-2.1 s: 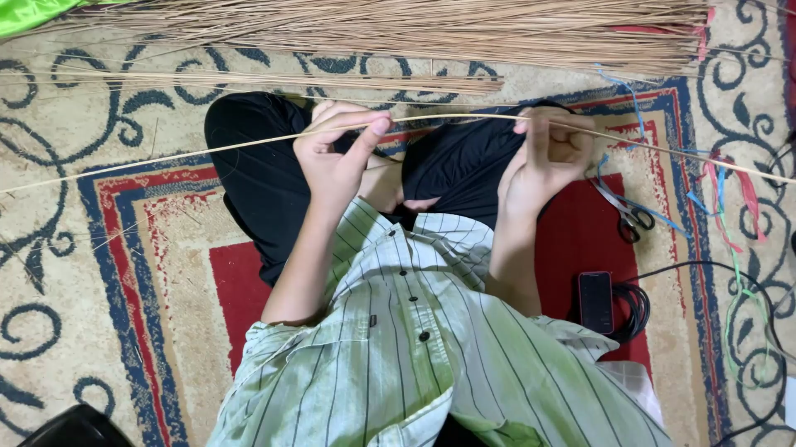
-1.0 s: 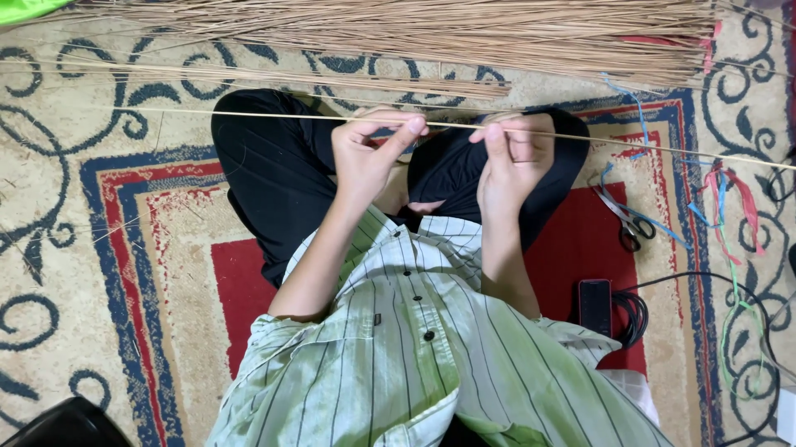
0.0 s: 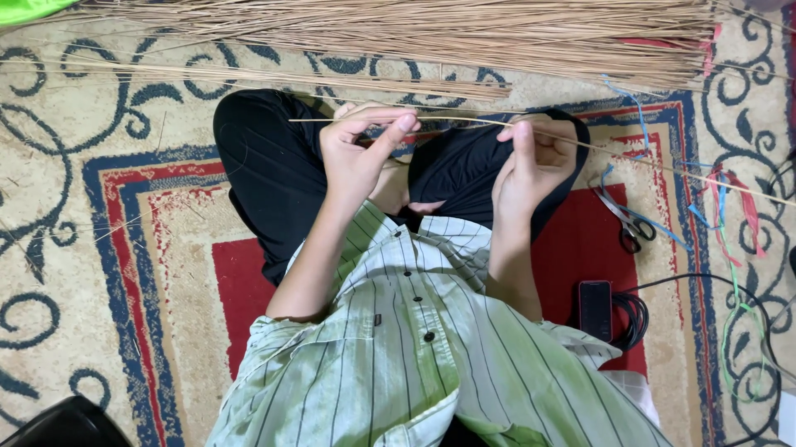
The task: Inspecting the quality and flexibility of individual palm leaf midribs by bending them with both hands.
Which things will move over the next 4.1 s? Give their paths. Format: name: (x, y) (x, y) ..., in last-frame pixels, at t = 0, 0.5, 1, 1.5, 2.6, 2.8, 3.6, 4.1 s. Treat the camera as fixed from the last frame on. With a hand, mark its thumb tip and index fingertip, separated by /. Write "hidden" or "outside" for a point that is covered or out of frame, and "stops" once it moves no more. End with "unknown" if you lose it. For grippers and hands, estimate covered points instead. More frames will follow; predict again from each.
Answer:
thin pale palm leaf midrib: (603, 149) (616, 157) (623, 160) (459, 121) (391, 89) (356, 92) (292, 122) (280, 121)
left hand: (418, 121)/(417, 112) (437, 131)/(439, 125) (400, 111)/(415, 121) (369, 103)/(387, 108) (249, 76)/(261, 67) (361, 94)/(367, 84) (409, 116)/(417, 111) (393, 117)/(398, 110)
right hand: (522, 122)/(525, 128) (491, 128)/(494, 134) (518, 127)/(516, 131) (533, 129)/(516, 141) (578, 107)/(568, 117) (497, 109)/(495, 114) (495, 116)/(492, 123) (510, 115)/(507, 116)

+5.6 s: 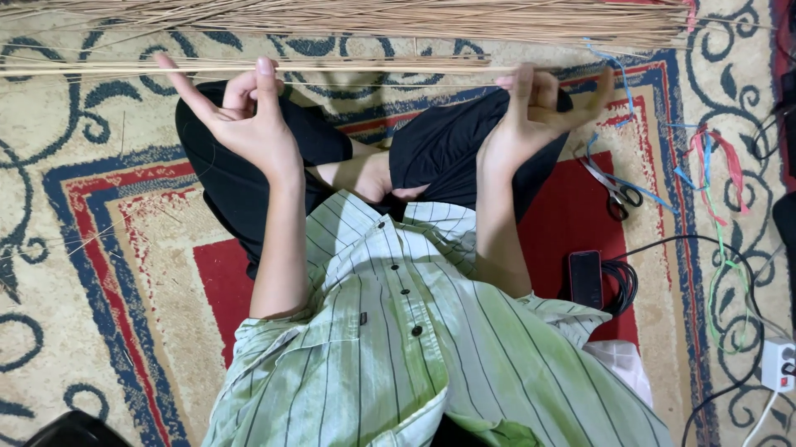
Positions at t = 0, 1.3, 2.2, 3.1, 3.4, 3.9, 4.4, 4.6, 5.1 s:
thin pale palm leaf midrib: (243, 68) (265, 64) (264, 74) (269, 71) hidden hidden hidden hidden hidden
thin tan palm leaf midrib: hidden hidden hidden hidden hidden hidden hidden (327, 5) (264, 19)
left hand: (259, 61)/(159, 69) (340, 76)/(341, 70) (335, 81)/(335, 81) (341, 71)/(341, 71) (353, 28)/(366, 14) (380, 18)/(380, 14) (378, 2)/(377, 1) outside (356, 18)/(347, 15)
right hand: (527, 68)/(609, 75) (437, 81)/(426, 72) (433, 84)/(429, 85) (445, 70)/(438, 67) (466, 25)/(457, 7) (464, 20)/(454, 5) (459, 16)/outside (453, 9)/(443, 1) (458, 13)/(481, 28)

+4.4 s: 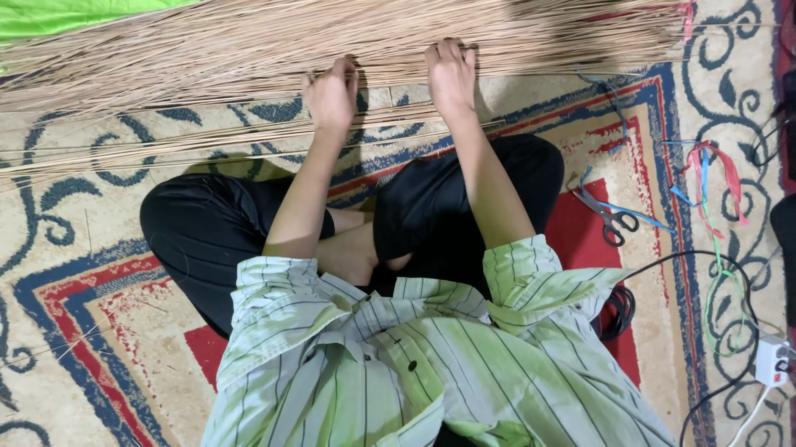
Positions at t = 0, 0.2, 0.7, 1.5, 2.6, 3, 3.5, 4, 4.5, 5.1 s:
thin tan palm leaf midrib: hidden (297, 90) (231, 177) (340, 256) (249, 297) (228, 299) (230, 292) (221, 347) (220, 343) (189, 331)
left hand: (352, 73)/(351, 72) (358, 81)/(349, 79) (332, 159)/(322, 158) (326, 256)/(313, 243) (323, 274)/(324, 258) (272, 271)/(274, 258) (239, 274)/(253, 260) (350, 303)/(372, 287) (351, 301)/(375, 288) (354, 286)/(379, 270)
right hand: (442, 74)/(431, 53) (436, 73)/(424, 65) (443, 129)/(470, 140) (445, 248)/(458, 236) (455, 272)/(457, 257) (479, 258)/(480, 250) (507, 242)/(493, 238) (478, 273)/(458, 264) (483, 274)/(453, 258) (528, 231)/(507, 226)

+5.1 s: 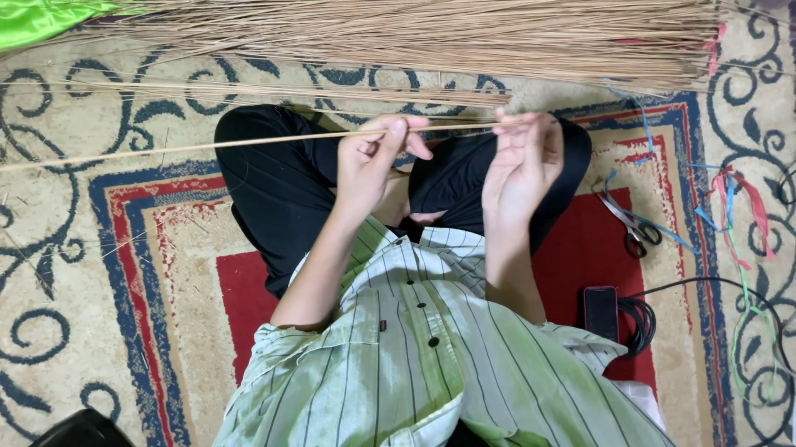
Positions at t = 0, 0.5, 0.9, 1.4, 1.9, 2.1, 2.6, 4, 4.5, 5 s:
thin tan palm leaf midrib: (255, 142) (315, 131) (337, 133) (410, 117) (423, 139) (419, 137) (464, 122) (527, 140) (537, 137) (595, 142)
left hand: (398, 121)/(420, 119) (389, 122)/(414, 126) (397, 131)/(420, 133) (346, 108)/(367, 104) (412, 133)/(429, 131) (405, 132)/(424, 128) (361, 115)/(383, 111) (405, 129)/(429, 142) (405, 133)/(425, 136) (393, 130)/(414, 139)
right hand: (550, 121)/(532, 118) (521, 133)/(503, 129) (528, 127)/(510, 129) (618, 123)/(611, 117) (524, 127)/(514, 127) (521, 125)/(513, 123) (574, 122)/(570, 118) (506, 134)/(506, 129) (521, 130)/(523, 124) (523, 133)/(530, 128)

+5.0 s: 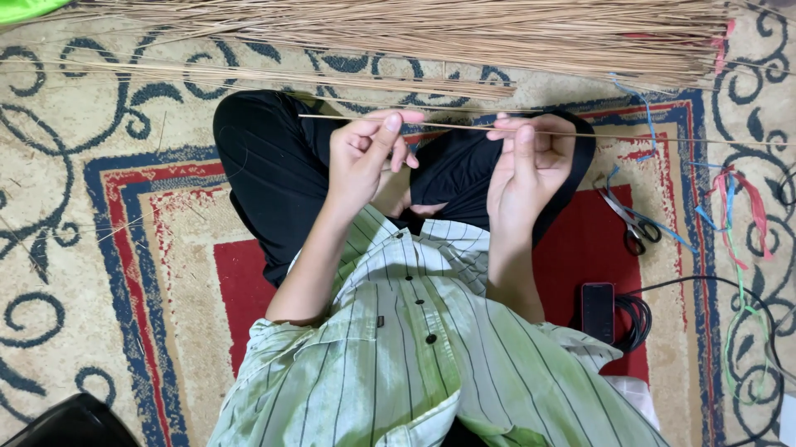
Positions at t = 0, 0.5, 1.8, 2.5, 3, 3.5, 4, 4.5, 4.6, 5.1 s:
thin tan palm leaf midrib: (603, 137) (642, 136) (613, 144) (605, 139) (598, 139) (554, 126) (529, 138) (516, 139) (516, 139) (464, 116)
left hand: (397, 119)/(419, 130) (408, 129)/(423, 146) (364, 114)/(390, 108) (405, 120)/(432, 154) (401, 126)/(425, 157) (324, 94)/(361, 97) (403, 125)/(428, 124) (415, 133)/(430, 158) (412, 134)/(427, 162) (306, 92)/(331, 98)
right hand: (530, 126)/(537, 122) (511, 127)/(516, 125) (534, 122)/(538, 115) (502, 129)/(505, 128) (497, 133)/(502, 130) (548, 120)/(541, 114) (514, 128)/(506, 133) (514, 128)/(500, 137) (512, 128)/(498, 136) (561, 121)/(544, 124)

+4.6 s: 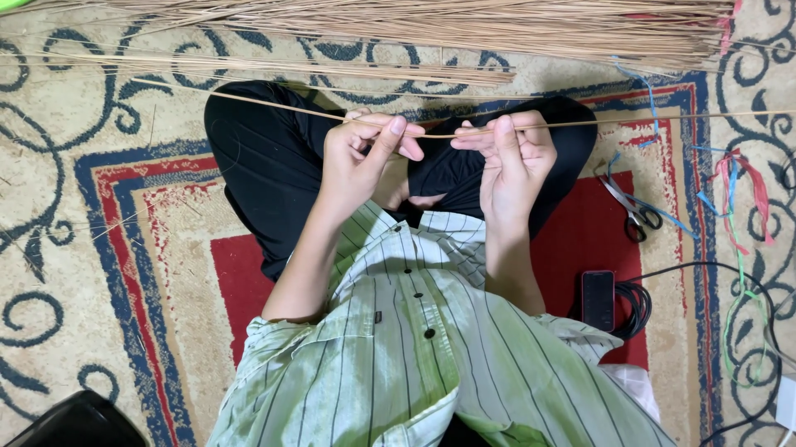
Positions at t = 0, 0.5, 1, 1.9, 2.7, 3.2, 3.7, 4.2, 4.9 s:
thin tan palm leaf midrib: (516, 129) (462, 105) (438, 125) (445, 109) (415, 129) (397, 103) (377, 116) (394, 114) (379, 119)
left hand: (408, 125)/(423, 154) (295, 83)/(322, 89) (395, 110)/(417, 119) (306, 87)/(347, 99) (389, 112)/(413, 120) (303, 85)/(333, 89) (377, 107)/(401, 107) (345, 103)/(369, 102) (368, 112)/(384, 103)
right hand: (511, 117)/(497, 125) (562, 108)/(545, 112) (530, 118)/(512, 123) (566, 108)/(549, 105) (509, 120)/(494, 122) (552, 106)/(533, 102) (518, 120)/(499, 114) (551, 120)/(536, 111) (539, 126)/(522, 113)

